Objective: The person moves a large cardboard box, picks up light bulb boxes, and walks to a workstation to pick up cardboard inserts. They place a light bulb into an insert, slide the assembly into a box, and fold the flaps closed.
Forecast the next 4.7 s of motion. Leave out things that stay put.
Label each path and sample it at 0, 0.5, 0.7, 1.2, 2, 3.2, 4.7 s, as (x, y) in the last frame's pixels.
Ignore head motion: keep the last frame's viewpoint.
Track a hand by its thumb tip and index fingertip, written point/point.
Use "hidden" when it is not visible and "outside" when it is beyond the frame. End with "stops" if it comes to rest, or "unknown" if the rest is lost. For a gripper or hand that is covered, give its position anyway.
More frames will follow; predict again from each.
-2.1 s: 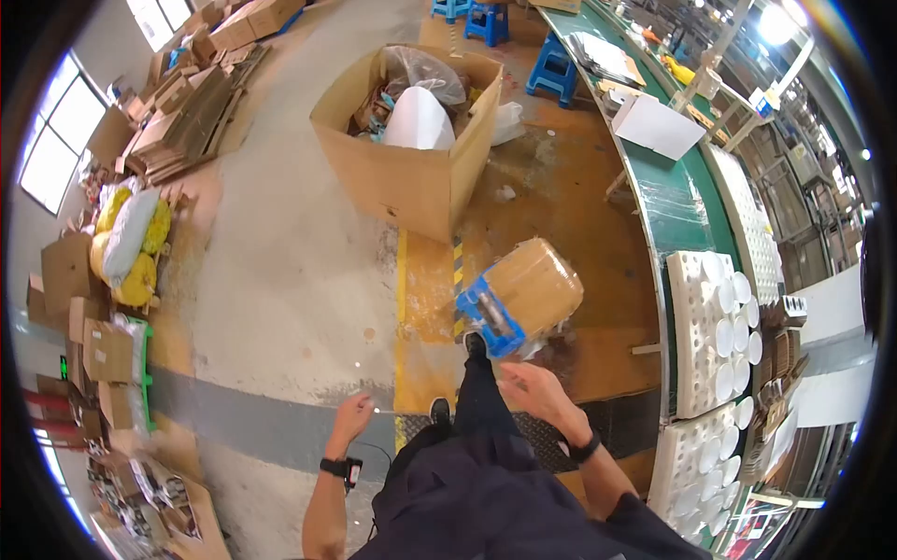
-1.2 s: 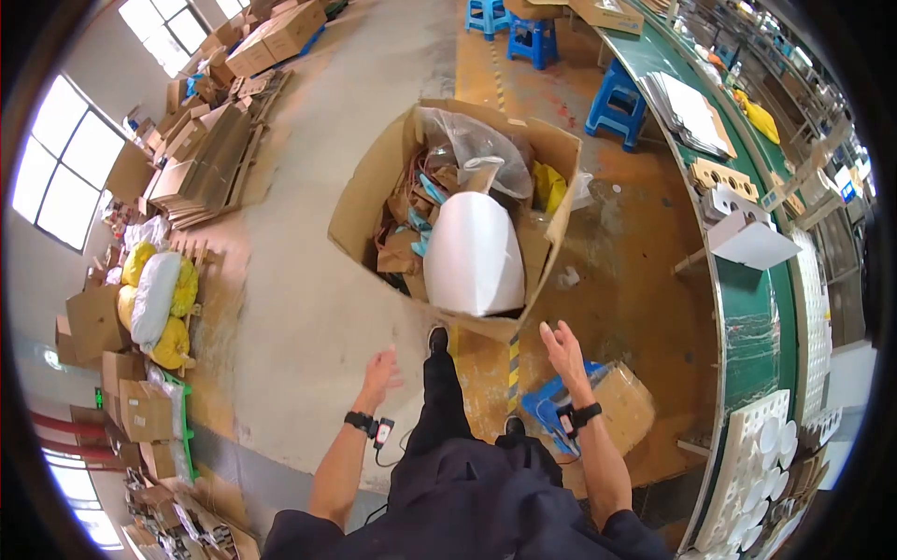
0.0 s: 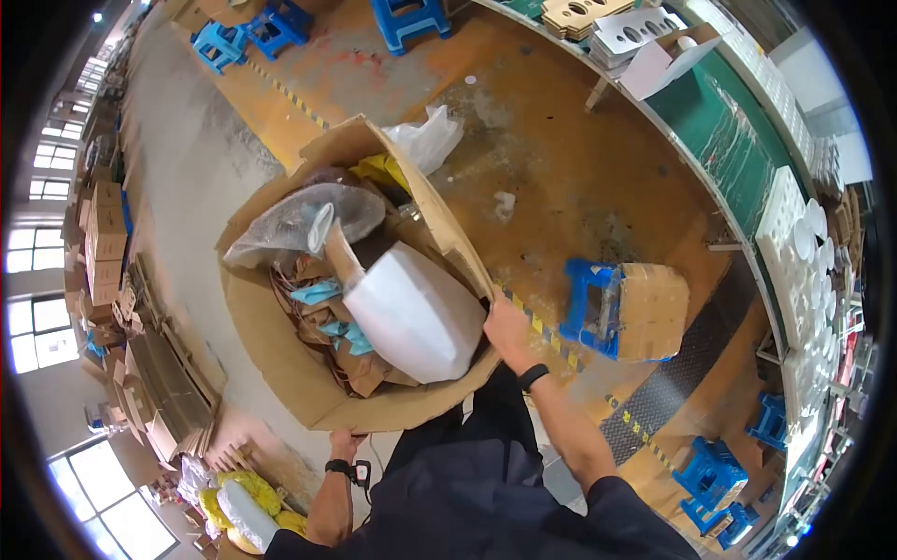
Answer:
large open cardboard box of scrap: (359, 280) (369, 284) (379, 291) (464, 294) (512, 237) (489, 232) (433, 186)
left hand: (352, 423)/(349, 417) (293, 387)/(290, 380) (301, 384)/(300, 381) (297, 326)/(298, 303) (236, 332)/(238, 333) (196, 176)/(195, 182) (269, 162)/(268, 166)
right hand: (488, 316)/(495, 297) (484, 276)/(486, 272) (490, 315)/(490, 303) (531, 425)/(540, 428) (436, 368)/(449, 380) (353, 213)/(362, 208) (271, 315)/(273, 304)

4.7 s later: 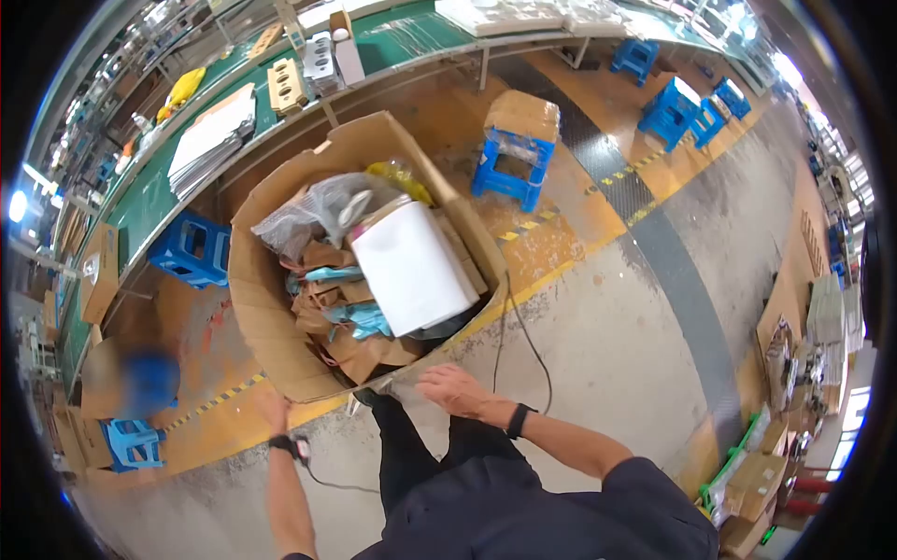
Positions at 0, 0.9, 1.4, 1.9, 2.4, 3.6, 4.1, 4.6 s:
left hand: (273, 390)/(277, 398) outside (357, 547)/(349, 537) outside outside unknown
right hand: (428, 395)/(417, 387) outside (359, 470)/(353, 465) (328, 481)/(328, 473) (298, 523)/(297, 513) (181, 542)/(183, 542) outside (150, 540)/(149, 537)

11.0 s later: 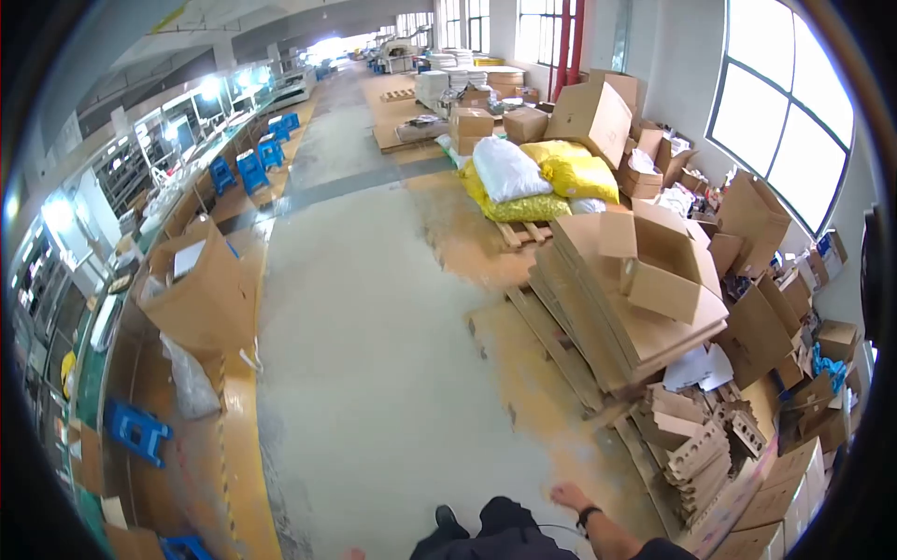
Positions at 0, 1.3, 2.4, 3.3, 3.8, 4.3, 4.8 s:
left hand: (353, 521)/(353, 527) (355, 181)/(355, 185) (367, 133)/(366, 137) (379, 119)/(378, 123) (399, 118)/(397, 121) (415, 120)/(410, 124) (420, 117)/(417, 121)
right hand: (550, 499)/(552, 502) (474, 270)/(477, 276) (441, 153)/(443, 155) (425, 114)/(426, 117) (430, 118)/(429, 122) stops

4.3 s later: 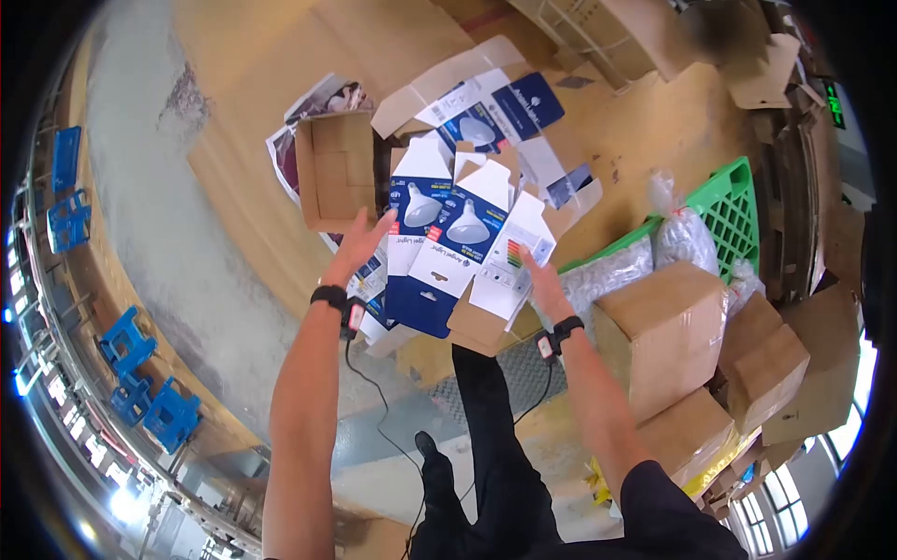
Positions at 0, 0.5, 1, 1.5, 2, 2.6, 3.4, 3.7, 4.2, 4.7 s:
stack of flat blue-and-white light bulb boxes: (460, 249) (446, 261) (342, 443) (311, 556) outside (296, 542) (275, 531) (275, 542) (290, 550) (305, 546)
flat blue-and-white light bulb box: hidden hidden hidden hidden hidden hidden hidden hidden (286, 541) (263, 531)
left hand: (390, 215)/(364, 212) (428, 222)/(406, 212) (279, 421)/(303, 407) (291, 556)/(293, 535) outside/(367, 551) (314, 550)/(316, 540) (296, 537)/(297, 530) (292, 549)/(289, 543) outside/(308, 553) (320, 555)/(316, 547)
right hand: (524, 249)/(517, 246) (494, 248)/(487, 247) (357, 477)/(384, 402) outside/(349, 523) outside/(342, 542) (284, 542)/(285, 524) (259, 529)/(258, 517) (256, 534)/(259, 526) (269, 537)/(270, 534) (250, 529)/(251, 528)

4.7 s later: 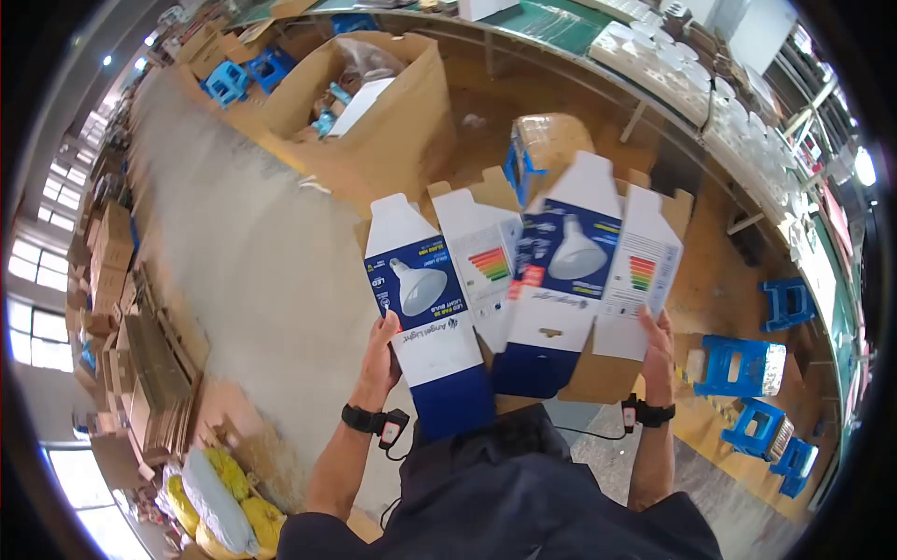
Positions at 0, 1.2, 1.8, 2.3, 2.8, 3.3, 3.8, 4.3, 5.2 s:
stack of flat blue-and-white light bulb boxes: (442, 301) (461, 301) (484, 280) (478, 266) (434, 235) (409, 285) (417, 277) (482, 247) (499, 128)
flat blue-and-white light bulb box: (596, 280) (620, 321) (521, 276) (502, 265) (746, 285) (493, 206) (529, 227) (491, 246) (499, 124)
left hand: (384, 311)/(409, 301) (394, 306)/(411, 287) (398, 265)/(435, 259) (396, 236)/(427, 235) (361, 229)/(391, 218) (372, 221)/(402, 224) (378, 230)/(401, 223) (386, 210)/(416, 222) (456, 138)/(454, 140)
right hand: (643, 308)/(634, 297) (603, 443)/(618, 406) (603, 274)/(591, 264) (589, 296)/(593, 281) (734, 385)/(747, 360) (414, 301)/(424, 248) (544, 270)/(623, 194) (519, 269)/(556, 251) (551, 150)/(558, 145)

